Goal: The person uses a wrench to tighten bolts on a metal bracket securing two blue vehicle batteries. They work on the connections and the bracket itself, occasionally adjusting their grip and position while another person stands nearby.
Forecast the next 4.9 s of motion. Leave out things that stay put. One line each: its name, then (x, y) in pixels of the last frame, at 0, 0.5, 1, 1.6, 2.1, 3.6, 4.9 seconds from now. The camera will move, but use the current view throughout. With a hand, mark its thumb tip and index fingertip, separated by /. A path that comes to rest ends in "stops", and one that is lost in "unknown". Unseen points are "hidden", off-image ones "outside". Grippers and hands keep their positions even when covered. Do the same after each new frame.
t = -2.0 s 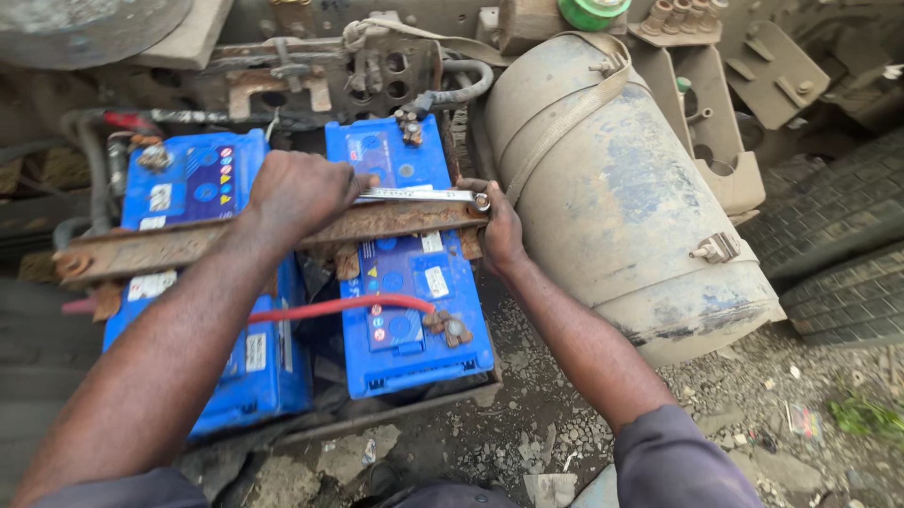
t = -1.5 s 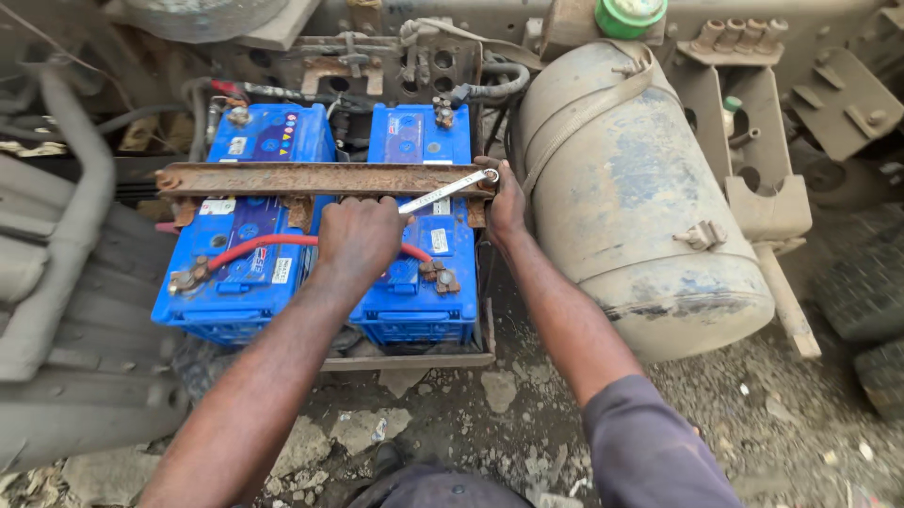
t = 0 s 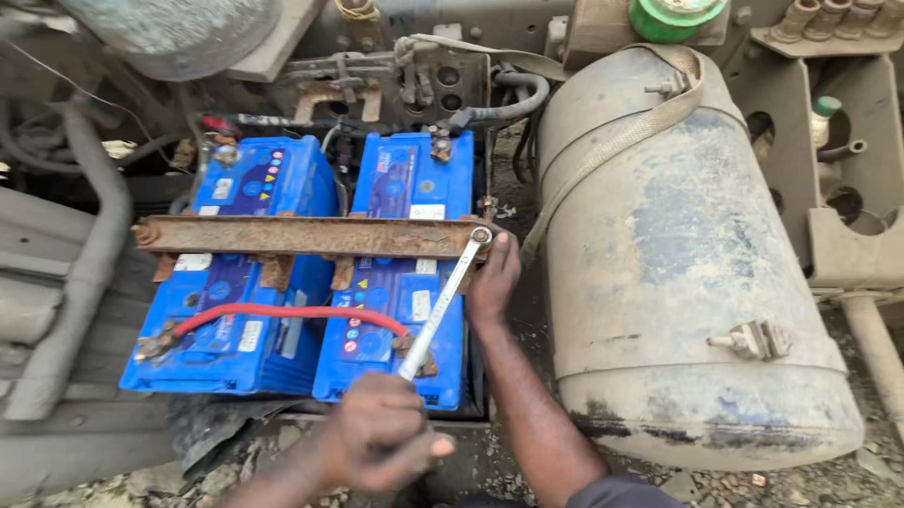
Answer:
silver ring wrench: (431, 327) (468, 332) (470, 316) (435, 314) (382, 260) (414, 183) (397, 263)
left hand: (447, 440)/(400, 445) (507, 426)/(464, 448) (462, 400)/(447, 424) (428, 360)/(400, 360) (354, 253)/(321, 276) (418, 162)/(397, 176) (380, 253)/(380, 258)
right hand: (506, 237)/(481, 228) (504, 233)/(482, 227) (501, 225)/(478, 217) (498, 231)/(479, 222) (501, 228)/(481, 221) (507, 216)/(486, 216) (501, 209)/(480, 206)

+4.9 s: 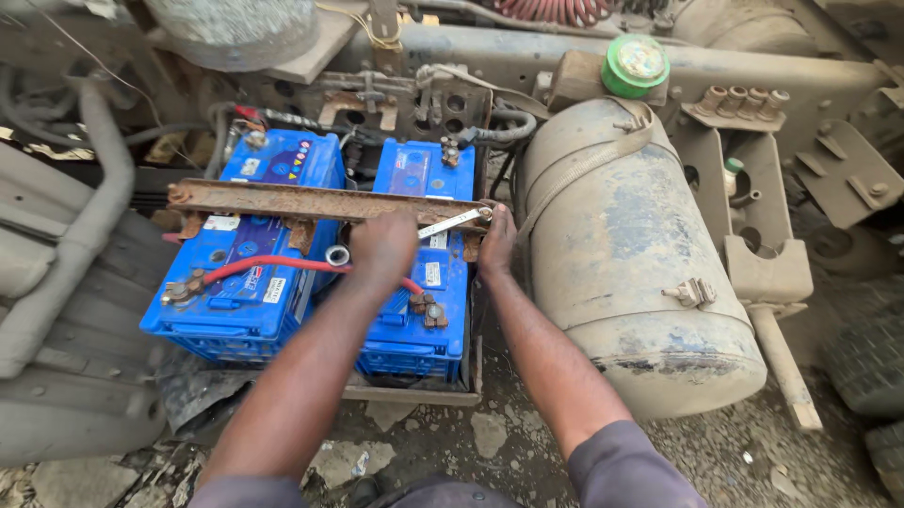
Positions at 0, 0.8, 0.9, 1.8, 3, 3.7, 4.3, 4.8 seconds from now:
silver ring wrench: (417, 234) (395, 217) (399, 207) (515, 211) (535, 193) (520, 188) (517, 181) (516, 180)
left hand: (405, 224)/(402, 230) (341, 145)/(331, 170) (344, 128)/(333, 151) (568, 98)/(556, 101) (568, 130)/(567, 134) (565, 129)/(557, 129) (562, 127)/(554, 126) (554, 127)/(553, 128)
right hand: (502, 204)/(482, 202) (495, 213)/(478, 211) (497, 213)/(479, 212) (503, 221)/(489, 224) (507, 216)/(491, 215) (506, 208)/(485, 205) (506, 208)/(488, 199) (502, 210)/(481, 204)

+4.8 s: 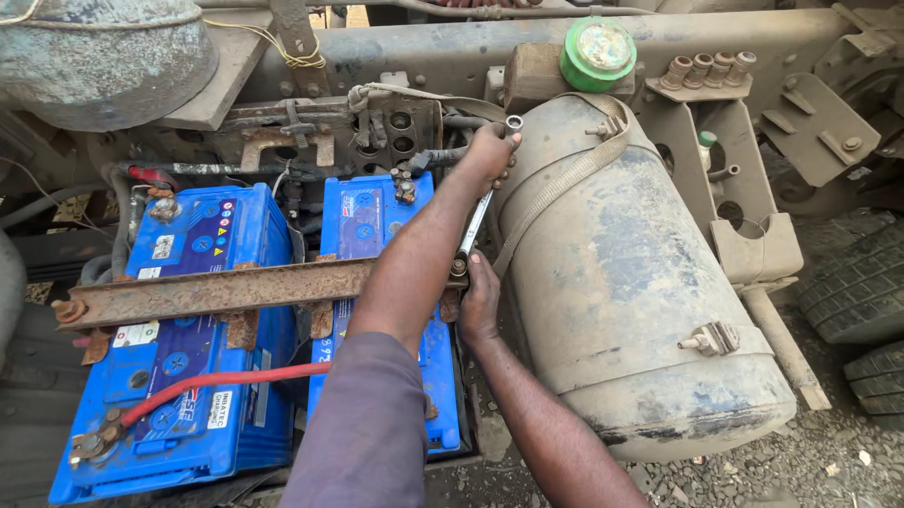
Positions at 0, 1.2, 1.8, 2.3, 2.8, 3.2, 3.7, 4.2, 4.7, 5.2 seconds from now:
silver ring wrench: (484, 202) (421, 200) (359, 224) (368, 332) (356, 266) (407, 321) (415, 341) (409, 339) (408, 351) (359, 325)
left hand: (520, 135)/(519, 135) (410, 106)/(404, 117) (290, 168)/(293, 184) (328, 355)/(309, 368) (389, 265)/(361, 269) (418, 313)/(413, 335) (432, 322)/(429, 339) (430, 322)/(425, 336) (385, 396)/(381, 385) (325, 321)/(308, 335)

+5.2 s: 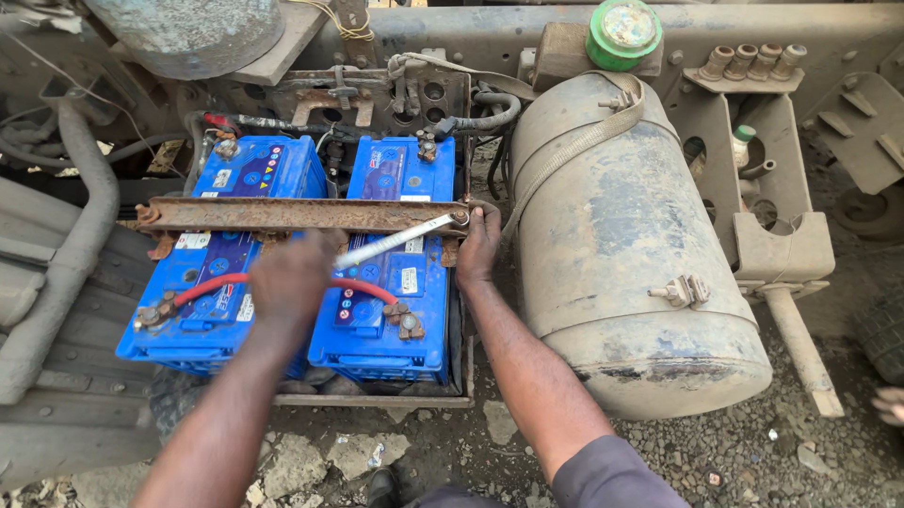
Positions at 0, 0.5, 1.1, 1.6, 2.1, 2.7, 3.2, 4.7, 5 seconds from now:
silver ring wrench: (367, 251) (414, 162) (477, 173) (531, 180) (535, 192) (541, 221) (475, 285) (398, 152) (390, 148)
left hand: (339, 242)/(325, 253) (390, 61)/(380, 80) (499, 65)/(476, 73) (611, 134)/(604, 127) (640, 171)/(618, 157) (657, 231)/(642, 224) (521, 375)/(507, 364) (434, 167)/(417, 163) (423, 158)/(409, 153)
right hand: (478, 209)/(470, 205) (481, 209)/(473, 203) (482, 214)/(474, 207) (480, 221)/(473, 213) (480, 215)/(474, 206) (480, 213)/(474, 204) (479, 210)/(470, 203) (475, 205)/(467, 199) (465, 196)/(456, 196)

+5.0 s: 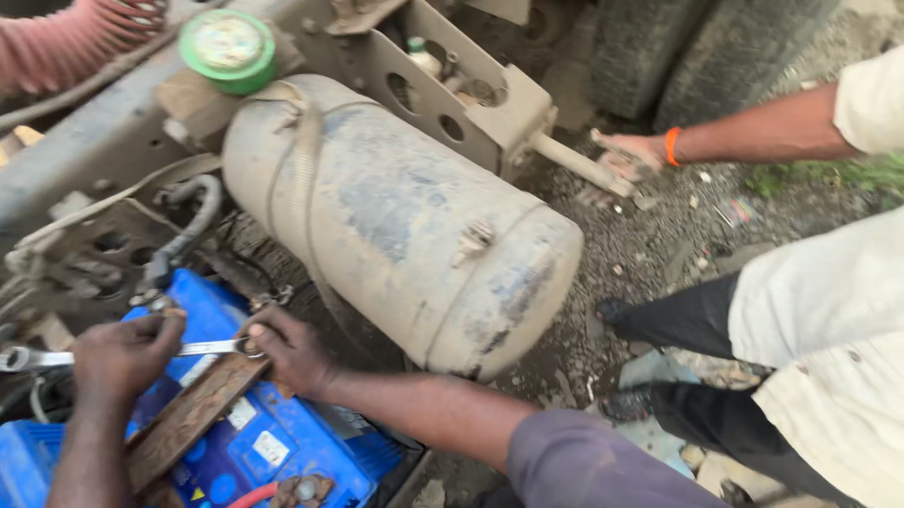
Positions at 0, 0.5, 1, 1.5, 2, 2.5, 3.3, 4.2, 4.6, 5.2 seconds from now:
silver ring wrench: (134, 353) (120, 377) (103, 377) (126, 370) (153, 372) (151, 403) (152, 398) (153, 429) (168, 456) (190, 481)
left hand: (180, 326)/(165, 331) (152, 327)/(139, 345) (138, 319)/(131, 338) (123, 333)/(117, 342) (155, 335)/(144, 349) (147, 361)/(153, 378) (158, 369)/(157, 379) (154, 391)/(158, 413) (170, 416)/(173, 438) outside
right hand: (253, 331)/(247, 334) (236, 335)/(233, 344) (231, 339)/(230, 347) (255, 329)/(255, 337) (270, 322)/(251, 343) (274, 322)/(259, 344) (279, 338)/(261, 345) (282, 335)/(267, 343) (284, 337)/(267, 343) (281, 329)/(264, 335)

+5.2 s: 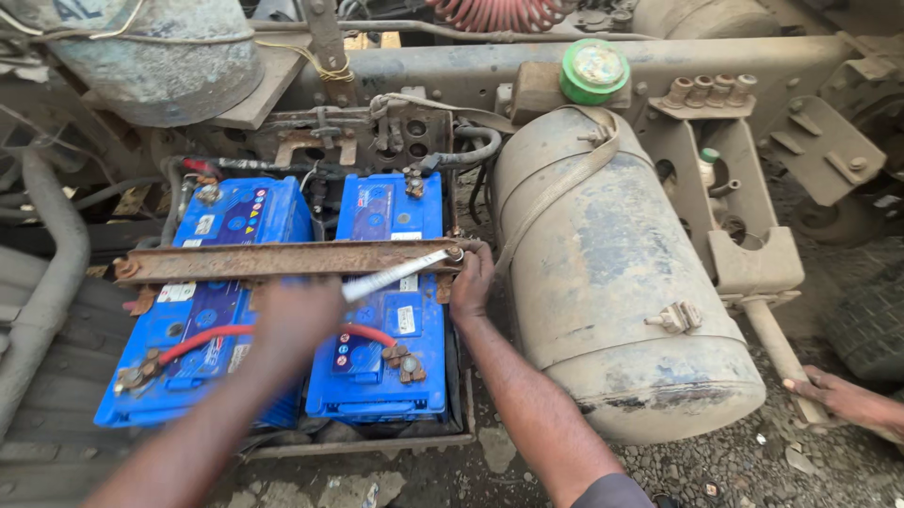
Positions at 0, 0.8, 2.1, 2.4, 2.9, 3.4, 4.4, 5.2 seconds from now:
silver ring wrench: (364, 285) (369, 289) (361, 246) (383, 204) (395, 208) (356, 153) (382, 288) (392, 321)
left hand: (358, 307)/(329, 299) (368, 309)/(328, 303) (318, 184)/(303, 211) (336, 114)/(329, 134) (348, 109)/(350, 132) (369, 136)/(358, 161) (387, 283)/(365, 299) (360, 320)/(347, 322)
right hand: (469, 253)/(458, 247) (466, 254)/(455, 248) (473, 248)/(462, 247) (473, 249)/(467, 242) (470, 253)/(462, 248) (467, 249)/(460, 243) (433, 266)/(452, 239) (468, 249)/(453, 233)

